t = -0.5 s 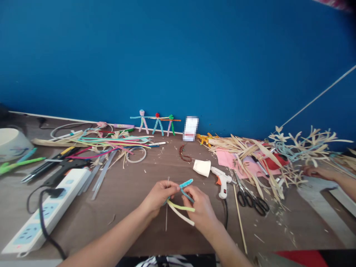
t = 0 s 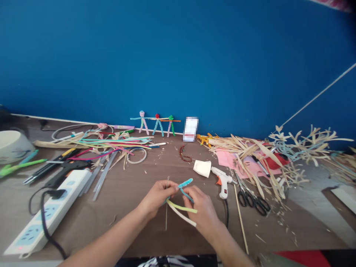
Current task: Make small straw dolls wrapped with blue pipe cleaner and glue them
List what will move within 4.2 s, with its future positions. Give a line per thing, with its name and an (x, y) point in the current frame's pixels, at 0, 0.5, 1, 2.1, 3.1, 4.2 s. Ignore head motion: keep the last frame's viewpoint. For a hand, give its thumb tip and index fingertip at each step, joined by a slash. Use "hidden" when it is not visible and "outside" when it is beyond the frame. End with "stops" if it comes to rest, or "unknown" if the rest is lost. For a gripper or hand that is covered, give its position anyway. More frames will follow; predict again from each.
straw doll wrapped with blue pipe cleaner: (176, 194) (175, 202) (176, 202) (175, 200) (177, 190) (177, 192)
left hand: (180, 189)/(180, 191) (177, 195)/(180, 196) (181, 200)/(182, 202) (176, 198)/(177, 200) (175, 193)/(177, 182) (180, 187)/(179, 189)
right hand: (187, 198)/(182, 196) (186, 198)/(185, 201) (185, 194)/(184, 198) (183, 194)/(181, 194) (184, 180)/(182, 182) (184, 183)/(181, 185)

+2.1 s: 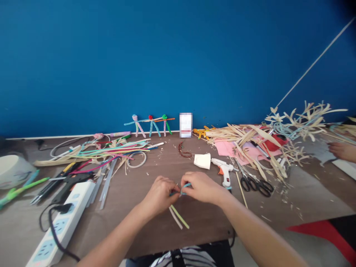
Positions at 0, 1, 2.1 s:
straw doll wrapped with blue pipe cleaner: (178, 197) (179, 187) (179, 188)
left hand: (179, 194)/(181, 196) (177, 189)/(178, 178) (181, 184)/(181, 186)
right hand: (185, 190)/(184, 190) (185, 176)/(183, 178) (184, 179)/(182, 181)

